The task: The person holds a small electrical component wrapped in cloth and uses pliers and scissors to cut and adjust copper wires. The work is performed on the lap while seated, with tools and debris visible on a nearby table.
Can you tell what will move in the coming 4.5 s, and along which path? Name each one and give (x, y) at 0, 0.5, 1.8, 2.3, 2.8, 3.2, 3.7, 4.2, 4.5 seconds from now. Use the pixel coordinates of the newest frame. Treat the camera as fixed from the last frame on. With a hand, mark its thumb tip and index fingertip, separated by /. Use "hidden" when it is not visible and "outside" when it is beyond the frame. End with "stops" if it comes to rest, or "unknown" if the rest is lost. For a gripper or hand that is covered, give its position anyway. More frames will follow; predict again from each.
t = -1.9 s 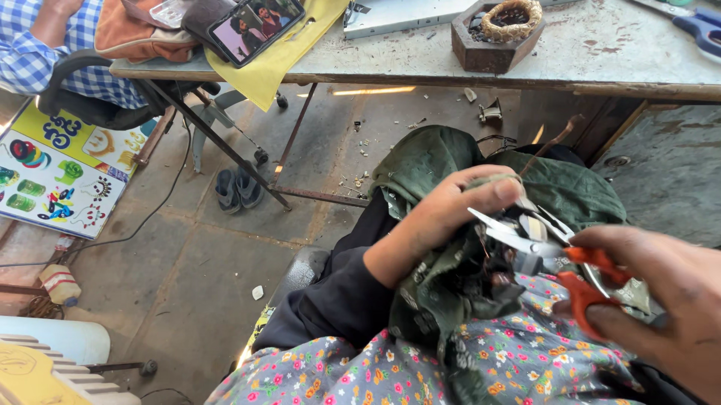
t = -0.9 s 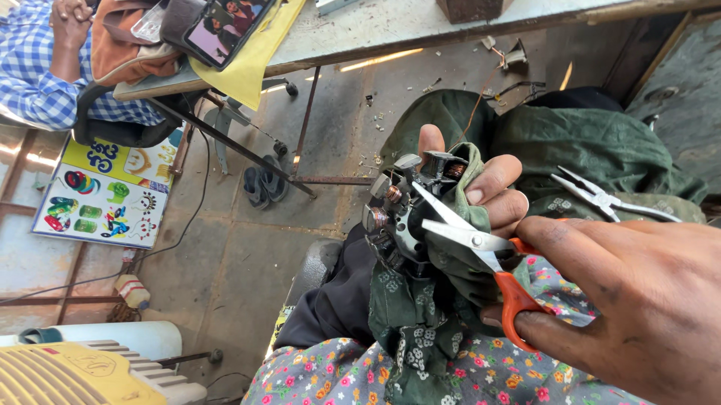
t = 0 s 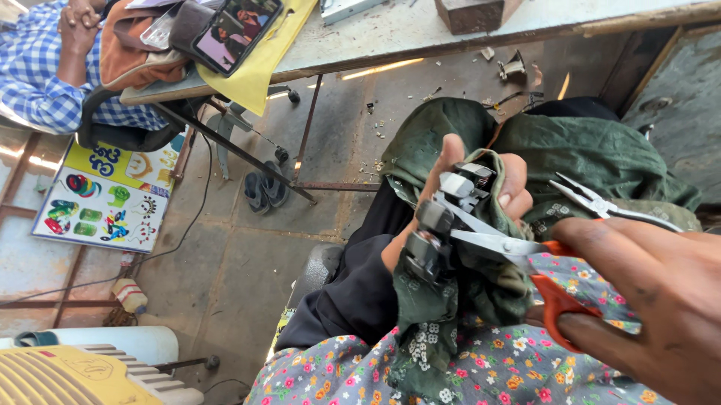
motor stator with copper windings: (446, 219) (419, 208) (511, 174) (479, 175) (475, 179) (473, 172) (495, 171) (513, 218) (516, 174)
orange-handled scissors: (523, 252) (529, 264) outside outside outside (700, 182) (669, 180) (676, 200) (664, 191)
green patterned cloth: (451, 292) (429, 282) (450, 263) (428, 273) (421, 292) (423, 284) (437, 280) (443, 286) (454, 272)
left hand: (448, 133)/(492, 206) (435, 127)/(471, 207) (457, 165)/(464, 119) (470, 196)/(437, 143) (487, 214)/(435, 164) (480, 208)/(435, 154) (476, 185)/(457, 135) (479, 213)/(496, 162) (443, 136)/(497, 119)
right hand: (552, 323)/(559, 230) (558, 331)/(551, 245) outside outside outside (713, 244)/(702, 156) (661, 260)/(681, 165) (675, 254)/(642, 178) (646, 265)/(648, 174)

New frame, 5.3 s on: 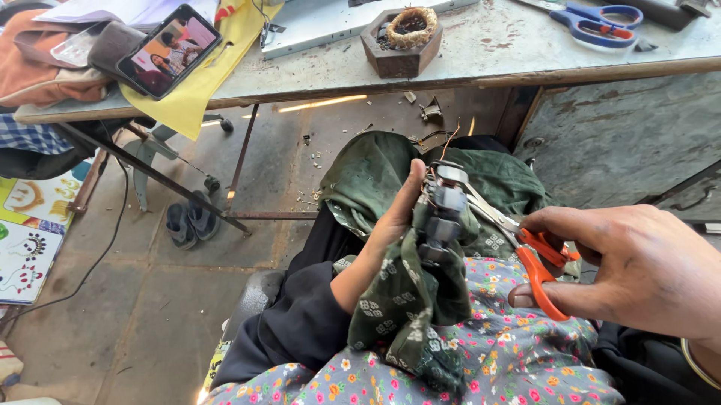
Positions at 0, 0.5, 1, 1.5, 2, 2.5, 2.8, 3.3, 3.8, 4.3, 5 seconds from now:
motor stator with copper windings: (444, 211) (464, 218) (461, 214) (436, 211) (446, 212) (439, 219) (471, 218) (454, 208) (436, 214) (410, 218) (410, 214)
orange-handled scissors: (518, 236) (523, 243) (527, 229) (512, 233) (493, 233) (502, 238) (511, 236) (531, 246) (541, 241) (523, 228) (518, 234)
green patterned cloth: (411, 292) (418, 298) (414, 296) (415, 301) (419, 304) (414, 302) (434, 306) (418, 300) (411, 312) (380, 315) (368, 293)
left hand: (414, 163)/(451, 182) (419, 176)/(461, 184) (425, 178)/(457, 186) (429, 190)/(446, 193) (406, 183)/(451, 197) (438, 219)/(451, 205) (427, 185)/(460, 179) (412, 205)/(437, 192) (405, 219)/(411, 166) (386, 226)/(370, 168) (419, 241)/(375, 204)
right hand: (514, 300)/(528, 231) (517, 294)/(513, 231) (545, 282)/(533, 230) (519, 292)/(520, 218) (508, 286)/(500, 214) (515, 288)/(500, 239) (503, 297)/(518, 223) (522, 273)/(511, 197) (522, 253)/(534, 212) (505, 229)/(517, 172) (485, 286)/(506, 213)

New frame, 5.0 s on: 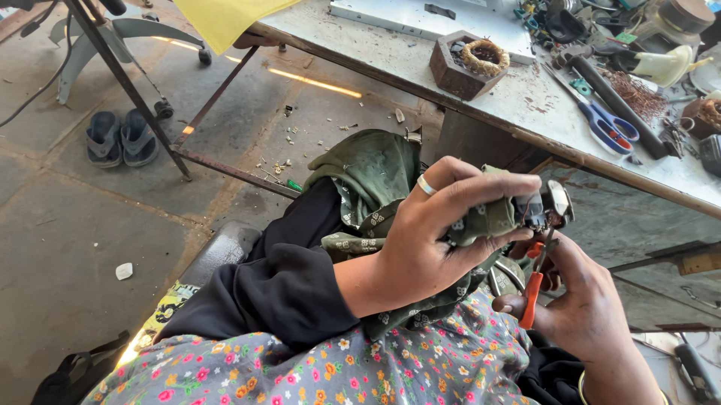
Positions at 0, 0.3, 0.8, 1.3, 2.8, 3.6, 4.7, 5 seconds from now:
motor stator with copper windings: (541, 209) (552, 229) (534, 200) (528, 220) hidden (502, 197) (497, 248) (498, 282)
orange-handled scissors: (539, 268) (536, 281) (535, 263) (543, 278) (505, 267) (545, 232) (549, 275) (559, 285)
green patterned cloth: (451, 270) (467, 267) (457, 283) (455, 281) (411, 296) (430, 273) (440, 292) (441, 313)
left hand: (518, 238)/(524, 187) (503, 258)/(535, 215) (515, 229)/(516, 183) (511, 218)/(505, 161) (515, 266)/(511, 245) (480, 177)/(486, 156) (484, 206)/(509, 198) (491, 247)/(520, 252)
right hand: (494, 303)/(529, 247) (491, 301)/(537, 257) (506, 304)/(514, 271) (521, 307)/(547, 236) (505, 301)/(523, 250) (523, 265)/(521, 232) (512, 282)/(543, 246) (530, 302)/(540, 257)

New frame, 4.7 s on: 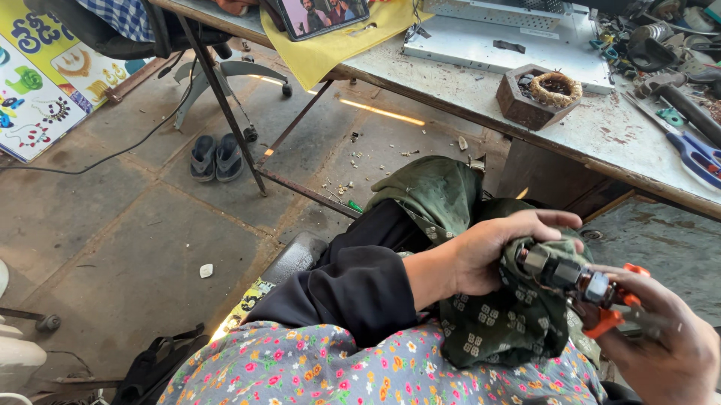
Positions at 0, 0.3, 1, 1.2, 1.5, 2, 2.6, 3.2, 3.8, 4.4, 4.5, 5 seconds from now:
motor stator with copper windings: (566, 276) (567, 311) (574, 301) (572, 267) (569, 247) (575, 246) (584, 242) (577, 243) (599, 240) (595, 233) (591, 234) (602, 237)
orange-handled scissors: (626, 309) (639, 320) (663, 295) (673, 296) (659, 299) (635, 302) (630, 295) (632, 297) (650, 304) (638, 308) (632, 308) (654, 294)
green patterned cloth: (501, 315) (502, 337) (512, 332) (517, 314) (521, 301) (520, 299) (531, 294) (511, 291) (546, 280) (533, 269) (530, 270) (541, 269)
left hand: (551, 231)/(579, 224) (559, 274)/(592, 282) (572, 250)/(583, 279) (556, 226)/(561, 253) (547, 210)/(545, 233) (552, 205)/(560, 214) (557, 211)/(545, 200) (583, 257)/(550, 229) (597, 308)/(593, 218) (582, 284)/(583, 220) (581, 283)/(580, 222) (568, 284)/(601, 228)
right hand: (583, 313)/(619, 277) (605, 336)/(615, 288) (613, 300)/(626, 256) (620, 299)/(645, 254) (606, 320)/(632, 269) (581, 330)/(616, 264) (589, 332)/(625, 268) (596, 327)/(636, 262) (618, 343)/(639, 284) (619, 358)/(615, 302) (616, 359)/(610, 302) (617, 332)/(666, 274)

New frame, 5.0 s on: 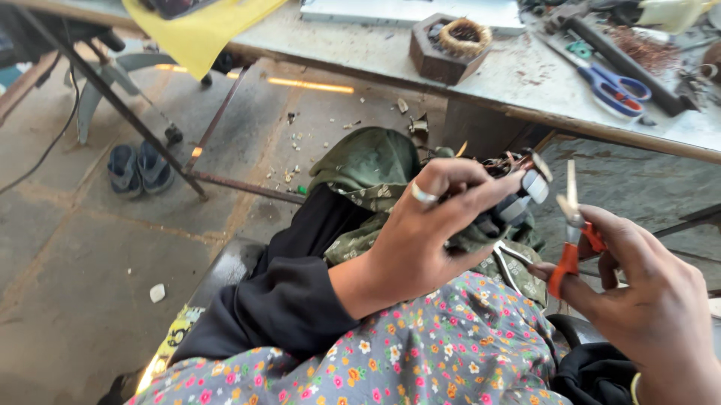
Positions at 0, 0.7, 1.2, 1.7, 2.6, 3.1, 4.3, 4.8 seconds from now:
motor stator with copper windings: (514, 191) (530, 220) (543, 240) (566, 213) (509, 273) (516, 238) (512, 202) (499, 211)
orange-handled scissors: (575, 231) (606, 228) (614, 240) (628, 232) (590, 277) (618, 242) (577, 210) (572, 217)
green patterned cloth: (462, 236) (406, 224) (479, 245) (463, 234) (453, 285) (467, 278) (458, 251) (455, 258)
left hand: (492, 244)/(509, 184) (507, 273)/(533, 215) (521, 286)/(522, 208) (465, 204)/(478, 172) (502, 250)/(511, 265) (493, 213)/(504, 221) (460, 174)/(486, 177) (466, 175)/(481, 169)
right hand: (548, 273)/(582, 209) (570, 243)/(597, 197) (563, 252)/(591, 223) (581, 223)/(598, 205) (554, 287)/(559, 262) (571, 248)/(597, 204) (559, 251)/(577, 189) (575, 256)/(584, 189)

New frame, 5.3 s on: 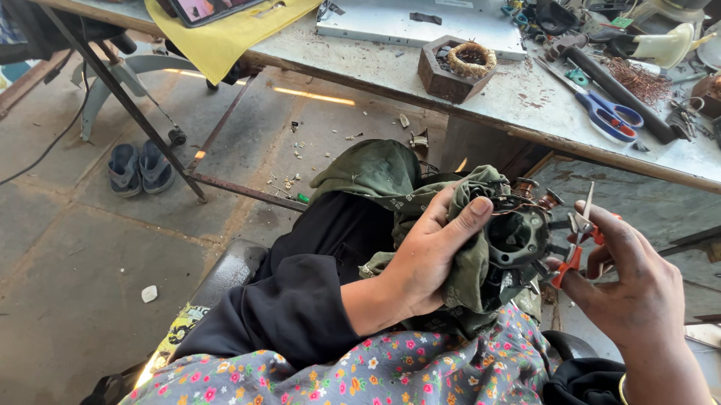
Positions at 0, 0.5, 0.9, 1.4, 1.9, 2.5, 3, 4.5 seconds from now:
motor stator with copper windings: (518, 234) (529, 242) (526, 244) (509, 247) (473, 224) (469, 329) (478, 283) (522, 217)
orange-handled scissors: (580, 236) (575, 233) (572, 240) (563, 255) (568, 254) (527, 325) (542, 285) (581, 276)
green patterned cloth: (467, 276) (467, 279) (469, 279) (473, 302) (487, 291) (424, 290) (426, 273) (478, 210)
left hand: (477, 203)/(489, 189) (482, 214)/(492, 181) (492, 223)/(495, 187) (476, 199)/(506, 217) (465, 194)/(506, 223) (511, 281)/(512, 309) (491, 217)/(525, 220) (516, 245)/(502, 179)
right hand: (556, 270)/(585, 208) (550, 267)/(574, 205) (545, 277)/(572, 211) (557, 282)/(562, 242) (544, 290)/(583, 233) (526, 362)/(500, 293) (561, 324)/(543, 271) (576, 288)/(563, 246)

